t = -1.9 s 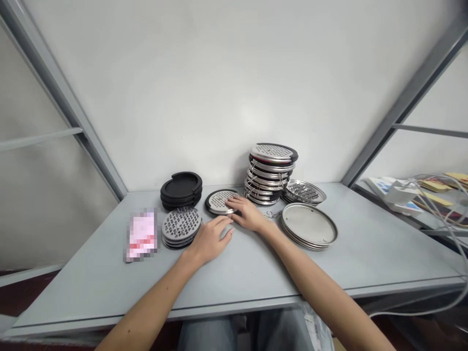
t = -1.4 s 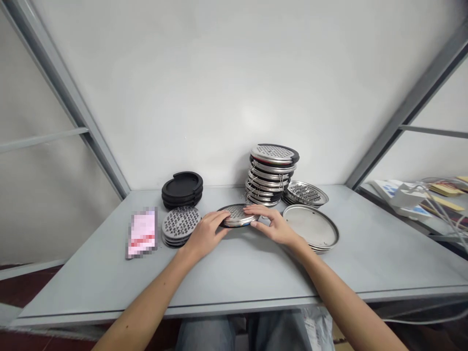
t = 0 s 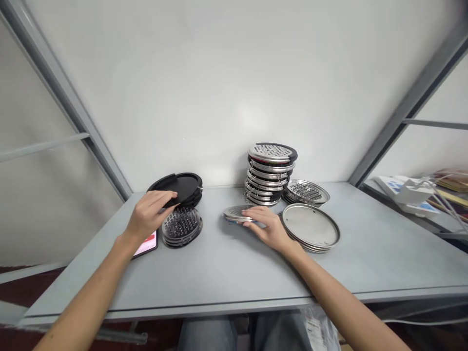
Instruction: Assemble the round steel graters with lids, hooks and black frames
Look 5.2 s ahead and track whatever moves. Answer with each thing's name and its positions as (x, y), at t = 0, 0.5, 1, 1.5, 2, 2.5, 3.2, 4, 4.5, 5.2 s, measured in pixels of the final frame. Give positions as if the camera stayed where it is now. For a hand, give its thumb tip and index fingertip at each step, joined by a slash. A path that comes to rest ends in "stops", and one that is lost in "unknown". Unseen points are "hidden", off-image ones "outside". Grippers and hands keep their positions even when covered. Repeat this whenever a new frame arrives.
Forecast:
black round plastic frame: (173, 189) (162, 187) (174, 185) (178, 188) (174, 188) (178, 186) stops
left hand: (174, 206)/(176, 200) (166, 201)/(169, 197) (178, 195)/(179, 192) (181, 200)/(182, 194) (182, 200)/(184, 194) (178, 193)/(164, 177) (182, 197)/(170, 172) (178, 181)/(172, 171) (203, 192)/(201, 182) (178, 195)/(174, 192)
right hand: (247, 223)/(242, 215) (242, 229)/(237, 220) (241, 231)/(237, 221) (241, 233)/(237, 222) (241, 234)/(237, 225) (241, 236)/(237, 231) (200, 182)/(202, 176) (198, 188)/(202, 177) (247, 211)/(242, 210) (198, 194)/(194, 184)

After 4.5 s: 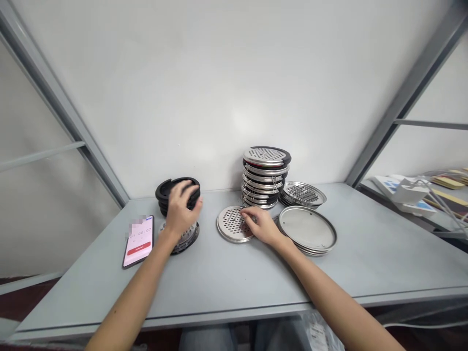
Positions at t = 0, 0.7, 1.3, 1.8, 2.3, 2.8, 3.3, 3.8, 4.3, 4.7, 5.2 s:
perforated steel lid: (236, 223) (237, 223) (237, 223) (237, 223) (237, 223) (236, 222) (233, 220) (233, 218) (230, 215) stops
gold and blue metal base plate: (236, 228) (237, 228) (237, 228) (237, 228) (237, 228) (236, 228) (233, 226) (233, 224) (230, 220) stops
left hand: (198, 197)/(196, 188) (174, 201)/(170, 198) (175, 200)/(172, 196) (177, 200)/(174, 193) (163, 193)/(167, 187) (234, 246)/(227, 214) (231, 239)/(221, 213) (229, 232)/(225, 216) (223, 223)/(218, 210) (227, 224)/(215, 207) (226, 226)/(216, 207)
right hand: (243, 215)/(238, 214) (194, 199)/(191, 189) (193, 199)/(191, 189) (194, 200)/(194, 186) (215, 207)/(211, 200) (237, 247)/(235, 216) (235, 238)/(233, 217) (237, 233)/(230, 219) (243, 224)/(234, 215) (240, 225)/(232, 217) (240, 226)/(231, 218)

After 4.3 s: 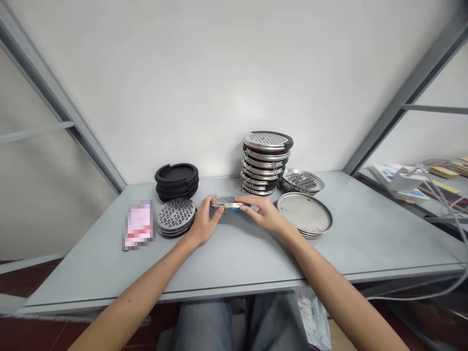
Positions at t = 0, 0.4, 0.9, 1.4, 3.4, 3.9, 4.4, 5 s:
perforated steel lid: (229, 201) (227, 201) (227, 201) (229, 202) (316, 174) (302, 174) (301, 178) (301, 178)
gold and blue metal base plate: (229, 206) (227, 206) (227, 207) (228, 212) (232, 219) stops
left hand: (222, 208)/(217, 196) (226, 209)/(214, 193) (225, 211)/(215, 192) (228, 220)/(216, 191) (228, 241)/(224, 204) (229, 240)/(225, 205) (228, 242)/(225, 205) (228, 241)/(222, 202)
right hand: (242, 208)/(233, 200) (239, 210)/(231, 202) (239, 210)/(230, 203) (241, 208)/(234, 201) (336, 175)/(340, 173) (324, 177)/(323, 175) (335, 179)/(335, 174) (230, 206)/(226, 205)

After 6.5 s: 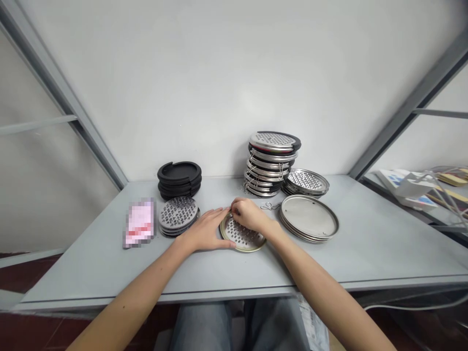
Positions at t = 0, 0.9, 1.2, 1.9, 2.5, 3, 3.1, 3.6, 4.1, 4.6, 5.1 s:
right hand: (236, 212)/(234, 217) (236, 210)/(236, 214) (237, 210)/(236, 214) (237, 210)/(237, 214) (240, 209)/(239, 213) (244, 209)/(242, 213) (245, 208)/(244, 212) (251, 211)/(252, 213) (258, 200)/(253, 200) (259, 217)/(254, 214) (259, 216)/(255, 216)

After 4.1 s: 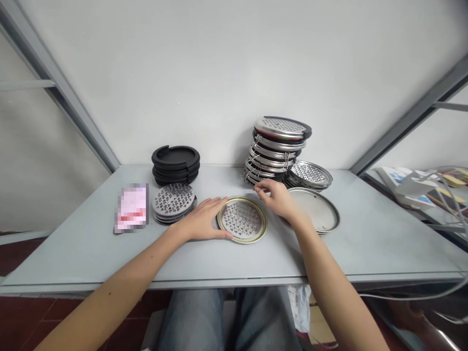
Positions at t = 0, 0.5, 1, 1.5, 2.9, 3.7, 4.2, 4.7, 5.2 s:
thin perforated grater disc: (241, 219) (241, 219) (241, 217) (234, 209) (234, 206) (235, 205) (235, 212) (228, 194) (176, 186)
gold and blue metal base plate: (241, 220) (241, 220) (241, 218) (234, 210) (234, 207) stops
left hand: (232, 239)/(231, 198) (232, 239)/(230, 198) (232, 237)/(230, 197) (232, 229)/(226, 195) (232, 224)/(218, 187) (232, 221)/(230, 191) (225, 210)/(233, 208) (205, 199)/(216, 191) (158, 195)/(168, 188)
right hand: (259, 190)/(253, 191) (258, 208)/(253, 204) (258, 207)/(254, 207) (239, 218)/(238, 218) (245, 215)/(242, 217) (252, 210)/(251, 214) (252, 213)/(247, 211) (261, 184)/(257, 190) (254, 191)/(251, 196)

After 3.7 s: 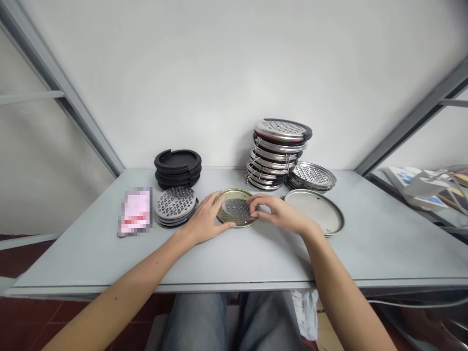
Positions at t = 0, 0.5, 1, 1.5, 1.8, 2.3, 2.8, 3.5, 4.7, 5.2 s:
thin perforated grater disc: (236, 208) (236, 215) (228, 198) (178, 190) (176, 198) stops
gold and blue metal base plate: (236, 209) (236, 208) (236, 208) (236, 208) (236, 208) (236, 208) (236, 208) (237, 208) (244, 206) (321, 206)
left hand: (233, 224)/(231, 194) (226, 213)/(234, 211) (205, 203)/(216, 195) (160, 199)/(169, 192) (162, 203)/(170, 198) (168, 215)/(169, 207) (229, 231)/(232, 222) (233, 226)/(236, 228) (238, 227)/(239, 213) (227, 213)/(230, 205)
right hand: (253, 213)/(252, 217) (252, 216)/(248, 214) (262, 187)/(258, 192) (255, 194)/(252, 198) (252, 198)/(248, 201) (252, 199)/(248, 202) (250, 201)/(247, 198) (257, 189)/(246, 198) (262, 192)/(256, 188) (352, 201)/(348, 196)

